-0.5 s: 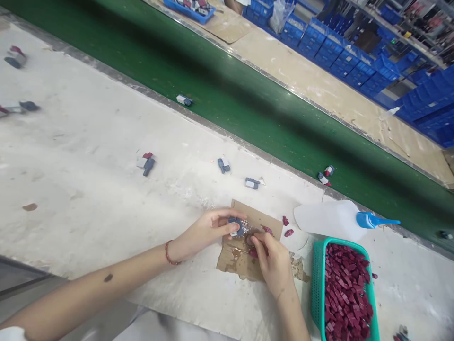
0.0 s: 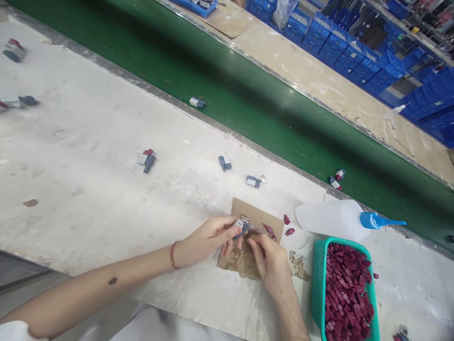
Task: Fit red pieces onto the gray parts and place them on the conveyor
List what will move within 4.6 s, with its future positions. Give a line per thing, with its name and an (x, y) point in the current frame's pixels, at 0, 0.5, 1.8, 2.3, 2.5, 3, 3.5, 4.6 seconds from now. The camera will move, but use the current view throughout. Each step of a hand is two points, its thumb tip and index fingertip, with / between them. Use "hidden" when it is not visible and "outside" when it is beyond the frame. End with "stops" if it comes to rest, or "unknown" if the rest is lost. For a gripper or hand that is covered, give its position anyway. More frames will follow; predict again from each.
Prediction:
gray and navy plastic part: (241, 226) (242, 246) (241, 255) (276, 166) (284, 140) (391, 201) stops
gray and navy plastic part: (197, 102) (197, 102) (197, 102) (197, 102) (224, 118) (258, 139) (272, 146) (248, 225)
small red plastic piece: (250, 240) (258, 246) (257, 260) (298, 168) (298, 139) (307, 149) stops
small red plastic piece: hidden hidden hidden hidden hidden (359, 259) (306, 270) (260, 244)
left hand: (246, 225)/(239, 241) (246, 250)/(240, 252) (246, 261)/(242, 261) (265, 166)/(262, 165) (264, 143)/(269, 137) (252, 140)/(257, 139) (266, 145)/(267, 152) (244, 229)/(240, 222)
right hand: (252, 237)/(249, 249) (268, 238)/(263, 248) (264, 253)/(257, 267) (330, 251)/(323, 253) (327, 250)/(320, 251) (350, 250)/(338, 247) (298, 255)/(287, 253) (258, 239)/(253, 250)

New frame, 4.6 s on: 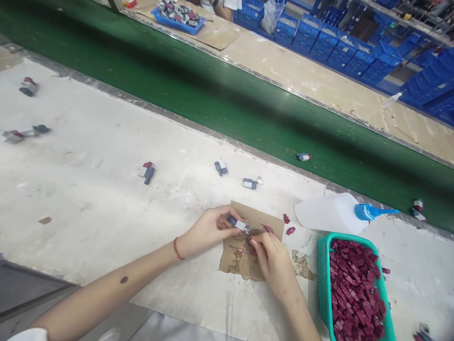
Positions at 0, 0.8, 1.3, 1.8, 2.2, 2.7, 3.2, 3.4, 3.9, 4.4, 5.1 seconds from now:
gray and navy plastic part: (238, 224) (248, 240) (246, 242) (263, 246) (271, 153) (386, 199) stops
gray and navy plastic part: (250, 184) (250, 184) (250, 184) (250, 184) (250, 184) (253, 183) (251, 188) (243, 207) (231, 212) (238, 235) (239, 242)
small red plastic piece: (251, 242) (262, 242) (256, 244) (274, 251) (277, 153) (281, 148) stops
small red plastic piece: hidden hidden hidden hidden hidden (342, 271) (251, 255) (253, 252) (251, 247) (254, 239) (250, 241)
left hand: (242, 231)/(239, 224) (247, 252)/(248, 242) (247, 254)/(249, 246) (249, 248)/(251, 243) (256, 151)/(256, 147) (257, 189)/(259, 183) (252, 188)/(254, 186) (248, 204)/(250, 203) (239, 214)/(238, 218) (246, 244)/(243, 242) (245, 248)/(248, 243)
right hand: (256, 239)/(253, 251) (265, 243)/(260, 247) (257, 247)/(251, 254) (260, 251)/(250, 249) (340, 264)/(330, 261) (330, 263)/(322, 259) (255, 239)/(250, 248) (258, 240)/(255, 252) (257, 242)/(254, 252) (262, 242)/(261, 245) (260, 242)/(259, 248)

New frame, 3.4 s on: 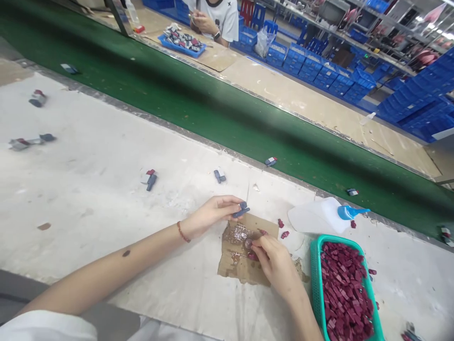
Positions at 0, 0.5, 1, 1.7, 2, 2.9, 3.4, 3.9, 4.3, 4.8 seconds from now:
gray and navy plastic part: (241, 209) (232, 213) (236, 235) (237, 241) (237, 243) (236, 240) (246, 242) (241, 149) (255, 149) (255, 149)
gray and navy plastic part: (220, 176) (220, 176) (220, 176) (220, 176) (220, 176) (220, 176) (220, 176) (220, 176) (220, 178) (222, 187)
small red plastic piece: (251, 245) (250, 242) (252, 234) (249, 236) (248, 239) (246, 240) (258, 242) (247, 147) (258, 145) (258, 145)
small red plastic piece: hidden hidden hidden hidden hidden hidden hidden hidden (326, 259) (303, 252)
left hand: (245, 208)/(246, 207) (238, 216)/(236, 221) (243, 245)/(240, 245) (242, 249)/(244, 246) (242, 250)/(244, 248) (245, 252)/(240, 255) (243, 252)/(244, 255) (233, 152)/(237, 145) (229, 181)/(233, 169) (227, 178)/(230, 186)
right hand: (254, 242)/(251, 254) (254, 244)/(251, 254) (258, 243)/(256, 246) (256, 242)/(255, 249) (254, 242)/(254, 253) (252, 246)/(244, 256) (254, 250)/(246, 257) (324, 266)/(316, 262) (331, 264)/(322, 258) (308, 250)/(301, 244)

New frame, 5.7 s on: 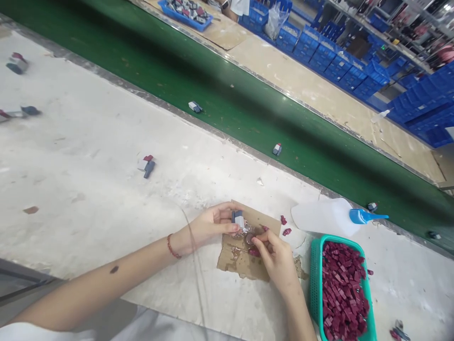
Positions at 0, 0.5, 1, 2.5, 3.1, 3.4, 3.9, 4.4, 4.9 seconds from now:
gray and navy plastic part: (238, 221) (237, 215) (239, 228) (245, 241) (259, 138) (273, 136) stops
gray and navy plastic part: (195, 107) (195, 107) (195, 107) (195, 107) (195, 107) (289, 152) (312, 178) (255, 218) (236, 215)
small red plastic piece: (253, 241) (251, 241) (262, 237) (254, 245) (268, 140) (279, 137) stops
small red plastic piece: hidden hidden hidden hidden hidden hidden (350, 263) (280, 248) (253, 237)
left hand: (245, 228)/(244, 212) (242, 220)/(244, 208) (245, 229)/(242, 220) (245, 251)/(245, 244) (244, 138)/(245, 135) (264, 153)/(269, 149) (275, 167)/(273, 178) (251, 218)/(244, 212) (244, 226)/(247, 210)
right hand: (254, 237)/(256, 248) (253, 239)/(255, 250) (265, 232)/(266, 243) (254, 241)/(252, 252) (335, 268)/(327, 258) (326, 257)/(316, 255) (344, 263)/(334, 255) (273, 242)/(270, 237) (256, 237)/(249, 243)

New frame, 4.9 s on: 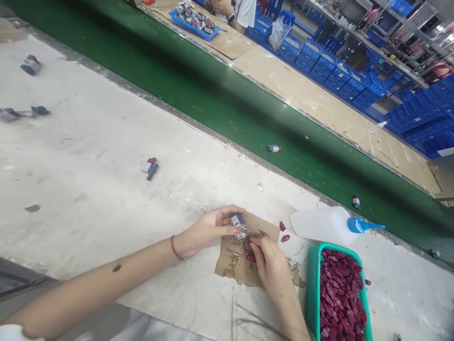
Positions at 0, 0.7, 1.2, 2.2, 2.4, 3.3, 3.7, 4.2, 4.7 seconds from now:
gray and navy plastic part: (238, 221) (241, 226) (243, 239) (241, 246) (246, 248) (273, 163) stops
small red plastic piece: (252, 242) (250, 241) (258, 238) (250, 246) (255, 250) (278, 167) stops
left hand: (243, 231)/(246, 215) (243, 233)/(241, 239) (245, 249)/(242, 250) (244, 255)/(239, 256) (245, 257)/(242, 254) (262, 256)/(284, 239) (251, 330)/outside (242, 338)/outside outside
right hand: (254, 243)/(247, 248) (254, 245)/(247, 252) (266, 241)/(257, 243) (249, 250)/(244, 250) (251, 250)/(248, 255) (292, 241)/(285, 231) (273, 263)/(245, 271) (248, 274)/(223, 281) (236, 280)/(217, 283)

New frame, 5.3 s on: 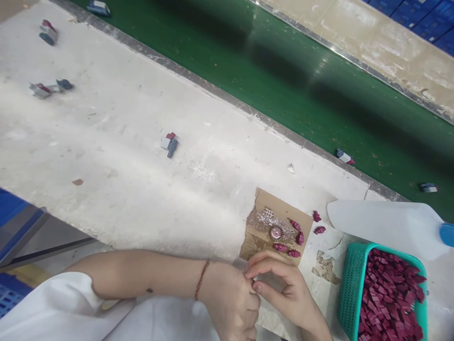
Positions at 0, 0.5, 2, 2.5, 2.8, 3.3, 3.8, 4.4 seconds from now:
left hand: (255, 336)/(225, 327) (251, 329)/(229, 327) (250, 319)/(238, 325) (249, 322)/(237, 322) (251, 320)/(237, 320) (255, 318)/(240, 321) (252, 333)/(252, 327) (248, 286)/(254, 284)
right hand: (252, 280)/(243, 277) (250, 284)/(239, 281) (251, 274)/(241, 283) (252, 273)/(240, 285) (252, 274)/(239, 286) (251, 271)/(240, 278) (253, 285)/(240, 292) (251, 293)/(234, 298)

